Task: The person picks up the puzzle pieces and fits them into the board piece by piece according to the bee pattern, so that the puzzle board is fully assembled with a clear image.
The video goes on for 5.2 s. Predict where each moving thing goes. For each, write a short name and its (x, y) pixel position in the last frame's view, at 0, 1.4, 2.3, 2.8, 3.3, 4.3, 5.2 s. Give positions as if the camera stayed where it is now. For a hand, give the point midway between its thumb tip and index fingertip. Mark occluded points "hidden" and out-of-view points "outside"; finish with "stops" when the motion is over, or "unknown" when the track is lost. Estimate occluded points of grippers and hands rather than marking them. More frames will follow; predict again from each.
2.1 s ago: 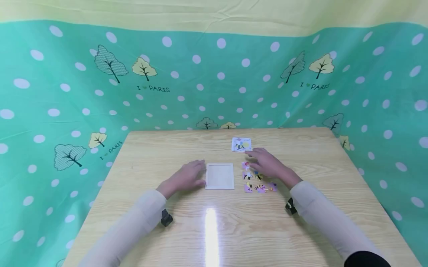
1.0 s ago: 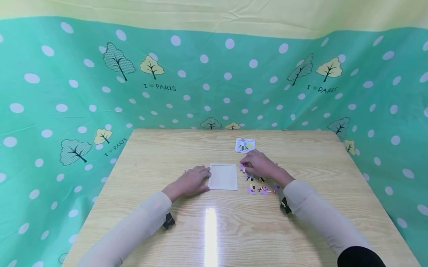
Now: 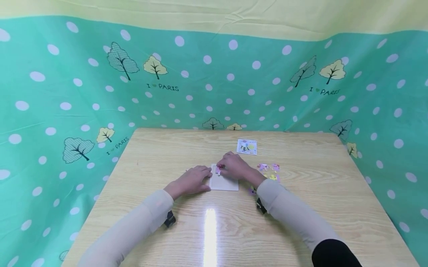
pink and white edge puzzle piece: (263, 167) (263, 167) (262, 166) (261, 166) (262, 166) (236, 167) (224, 169)
right hand: (216, 170) (218, 167) (252, 165) (261, 168) (261, 168) (235, 168) (220, 170)

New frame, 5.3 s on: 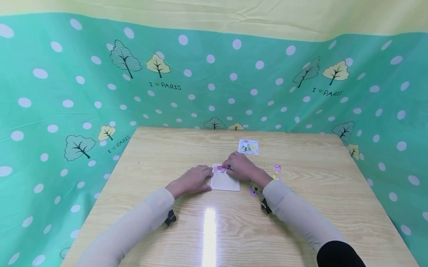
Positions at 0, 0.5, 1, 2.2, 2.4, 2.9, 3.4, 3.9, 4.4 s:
pink corner puzzle piece: (278, 168) (278, 168) (278, 168) hidden hidden (277, 168) (274, 167) (259, 167) (246, 169)
right hand: (222, 170) (222, 170) (227, 166) (266, 164) (272, 165) (275, 168) (272, 168) (257, 168) (243, 169)

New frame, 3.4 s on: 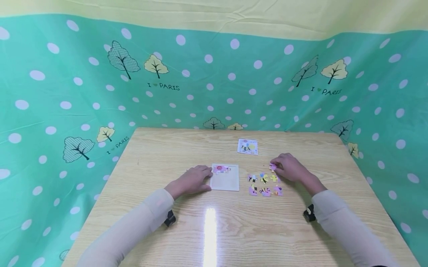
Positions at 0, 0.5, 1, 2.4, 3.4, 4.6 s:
pink corner puzzle piece: (274, 167) (258, 167) (245, 169) (232, 169) stops
right hand: (272, 167) (256, 168) (242, 169) (229, 171) (240, 171) (249, 179)

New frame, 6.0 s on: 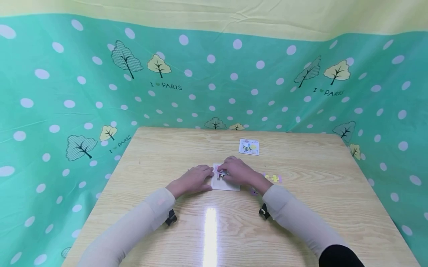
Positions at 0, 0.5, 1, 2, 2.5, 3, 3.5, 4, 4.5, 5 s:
puzzle piece with striped bee body: (266, 177) (266, 177) (266, 177) hidden hidden hidden (265, 178) (265, 179) (258, 177) (242, 177)
right hand: (218, 175) (215, 177) (216, 177) (227, 173) (241, 171) (255, 174) (263, 179) (263, 180) (256, 177) (239, 176)

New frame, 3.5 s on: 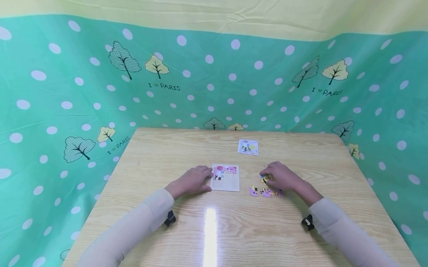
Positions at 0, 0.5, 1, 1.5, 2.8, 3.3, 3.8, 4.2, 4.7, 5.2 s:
puzzle piece with striped bee body: (264, 179) (264, 179) (257, 177) (241, 177) (225, 178) stops
right hand: (262, 180) (262, 180) (255, 177) (238, 177) (222, 177) (222, 178) (224, 177) (234, 175) (249, 173) (265, 175)

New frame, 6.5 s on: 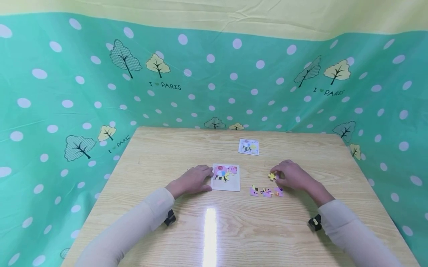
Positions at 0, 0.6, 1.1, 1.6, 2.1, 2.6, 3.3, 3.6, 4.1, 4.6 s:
puzzle piece with yellow bee face: (272, 177) (255, 176) (240, 177) (231, 178) stops
right hand: (273, 178) (255, 176) (239, 177) (231, 179) (230, 179) (230, 179) (243, 184) (248, 189) (252, 195) (251, 196)

